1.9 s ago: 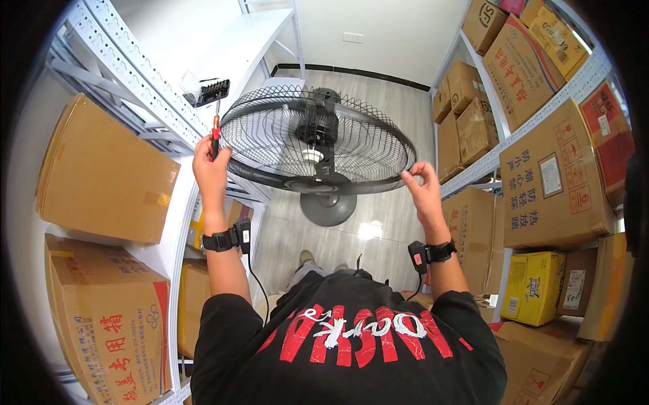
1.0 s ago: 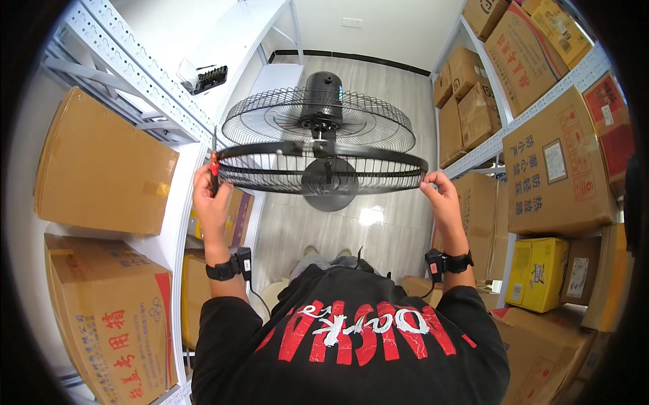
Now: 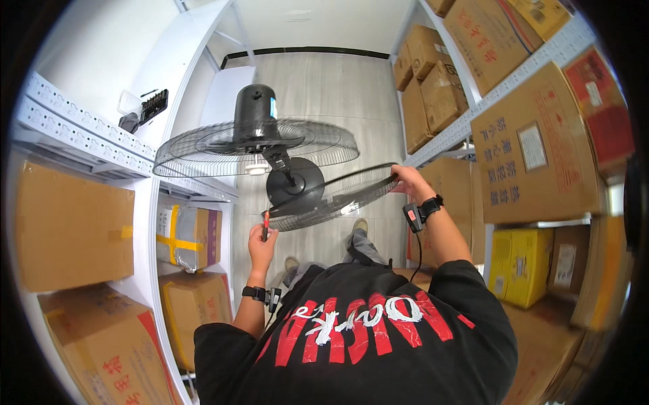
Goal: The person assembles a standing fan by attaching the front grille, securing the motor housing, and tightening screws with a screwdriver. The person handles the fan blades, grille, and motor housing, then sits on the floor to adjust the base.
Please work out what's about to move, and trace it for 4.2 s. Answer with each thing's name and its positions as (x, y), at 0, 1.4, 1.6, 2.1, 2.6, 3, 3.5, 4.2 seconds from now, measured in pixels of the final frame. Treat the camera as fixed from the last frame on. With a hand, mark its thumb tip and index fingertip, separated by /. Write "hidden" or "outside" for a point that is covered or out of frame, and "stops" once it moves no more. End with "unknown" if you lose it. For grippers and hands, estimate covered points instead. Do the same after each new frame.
round wire front grille with black rim ring: (333, 198) (326, 53) (310, 37) (255, 3) (207, 4) (206, 11) (197, 19) (195, 27)
red and black screwdriver: (266, 224) (335, 243) (355, 234) (356, 169) (234, 80) (191, 52) stops
left hand: (275, 231)/(270, 230) (337, 242)/(340, 240) (358, 230)/(362, 229) (364, 161)/(364, 167) (241, 77)/(249, 76) (201, 42)/(202, 46) stops
right hand: (391, 169)/(391, 174) (335, 25)/(337, 20) (322, 8)/(321, 3) outside outside outside outside (219, 4)/(221, 9)

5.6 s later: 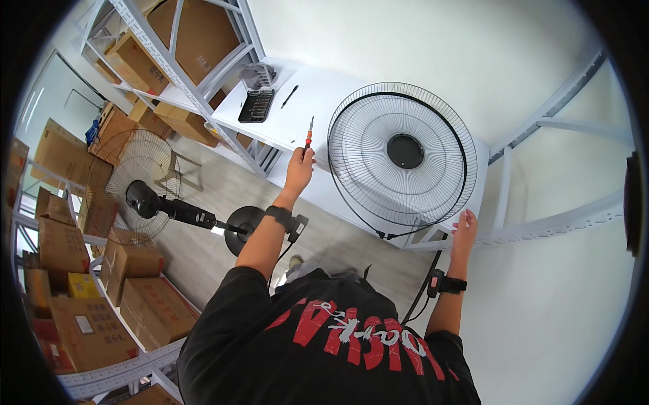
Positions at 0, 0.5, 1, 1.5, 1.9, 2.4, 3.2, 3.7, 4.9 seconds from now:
red and black screwdriver: (308, 138) (251, 201) (176, 236) (127, 276) (116, 232) (125, 193) (143, 166) (130, 121) (139, 144)
white plastic fan nut: hidden hidden (131, 193) (131, 193) (131, 193) (131, 193) (131, 193) (131, 193) (143, 203)
left hand: (310, 149)/(312, 155) (248, 212)/(250, 217) (177, 245)/(181, 246) (134, 273)/(136, 278) (120, 234)/(122, 240) (128, 196)/(127, 203) (142, 170)/(144, 175) (124, 133)/(139, 118) (139, 148)/(138, 145)
right hand: (463, 212)/(466, 210) (265, 208)/(255, 191) (180, 243)/(168, 237) (146, 226)/(138, 222) (106, 215)/(99, 204) (100, 212)/(97, 204) (96, 225)/(92, 216) (98, 218)/(95, 217) (146, 206)/(151, 219)

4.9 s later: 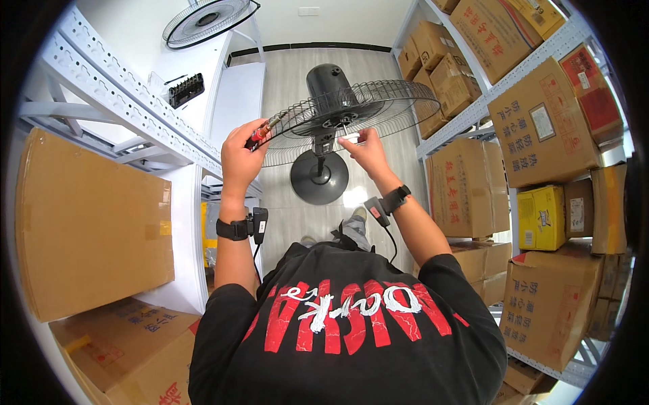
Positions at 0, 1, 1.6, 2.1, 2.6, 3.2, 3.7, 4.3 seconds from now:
red and black screwdriver: (262, 133) (273, 187) (321, 150) (323, 150) (322, 152) (332, 153) (327, 157) (324, 156)
black standing fan with rear grille: (331, 113) (335, 116) (332, 120) (325, 124) stops
white plastic fan nut: (349, 141) (351, 140) (343, 142) stops
left hand: (269, 136)/(264, 121) (277, 184)/(266, 190) (334, 150)/(340, 156) (344, 148)/(333, 152) (340, 147)/(329, 150) (345, 152)/(334, 147) (337, 157)/(328, 149) (342, 154)/(336, 145)
right hand: (347, 135)/(359, 133) (358, 128)/(350, 134) (342, 132)/(334, 138) (333, 139)/(330, 142) stops

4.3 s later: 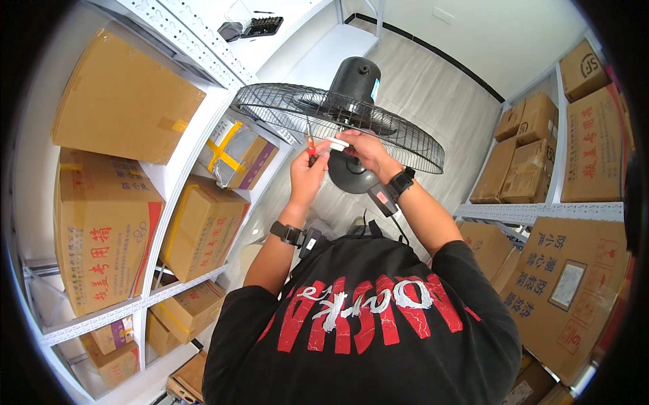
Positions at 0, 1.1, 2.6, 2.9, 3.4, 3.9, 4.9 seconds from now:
red and black screwdriver: (310, 144) (310, 134) (321, 156) (313, 137) (314, 135) (308, 134) (314, 135)
left hand: (327, 152)/(330, 141) (338, 146)/(322, 140) (316, 136)/(326, 143) (323, 135)/(323, 139) (333, 140)/(319, 137) (323, 136)/(322, 138) (323, 131)/(327, 139)

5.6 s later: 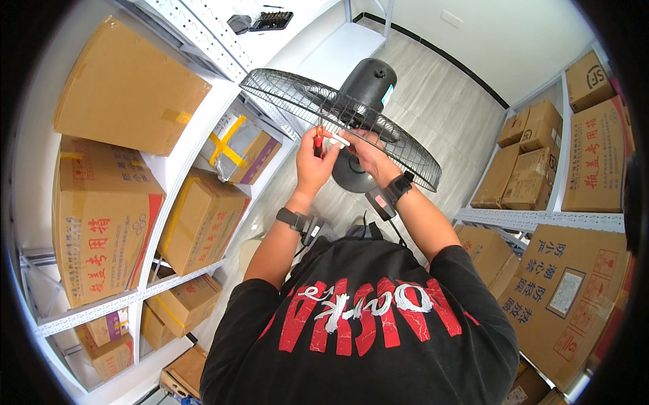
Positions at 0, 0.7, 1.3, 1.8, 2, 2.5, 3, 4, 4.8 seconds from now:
red and black screwdriver: (318, 139) (303, 135) (328, 141) (318, 137) (317, 133) (322, 155) (325, 138) (336, 146) (335, 151)
left hand: (336, 144)/(322, 133) (327, 137)/(317, 134) (346, 152)/(329, 136) (329, 134)/(327, 138) (341, 140)/(324, 132) (334, 156)/(327, 151) (346, 144)/(329, 139) (346, 152)/(334, 144) (342, 153)/(330, 147)

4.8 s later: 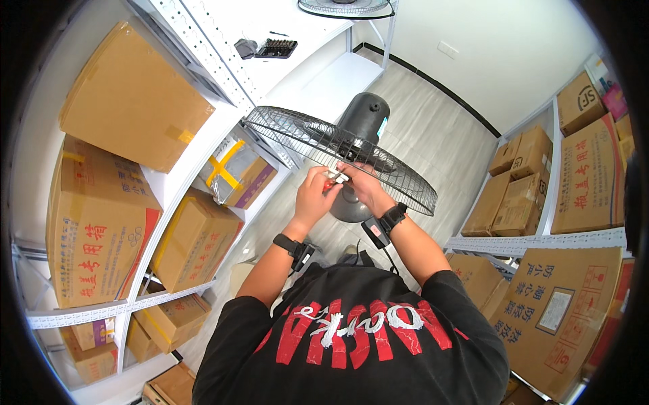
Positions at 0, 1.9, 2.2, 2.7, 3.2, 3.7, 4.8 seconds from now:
red and black screwdriver: (333, 180) (311, 164) (334, 181) (311, 166) (315, 171) (302, 174) (327, 175)
left hand: (339, 183)/(328, 177) (330, 166)/(326, 173) (340, 181)/(326, 180) (337, 172)/(329, 175) (330, 168)/(327, 175) (324, 168)/(319, 172) (339, 175)/(325, 175)

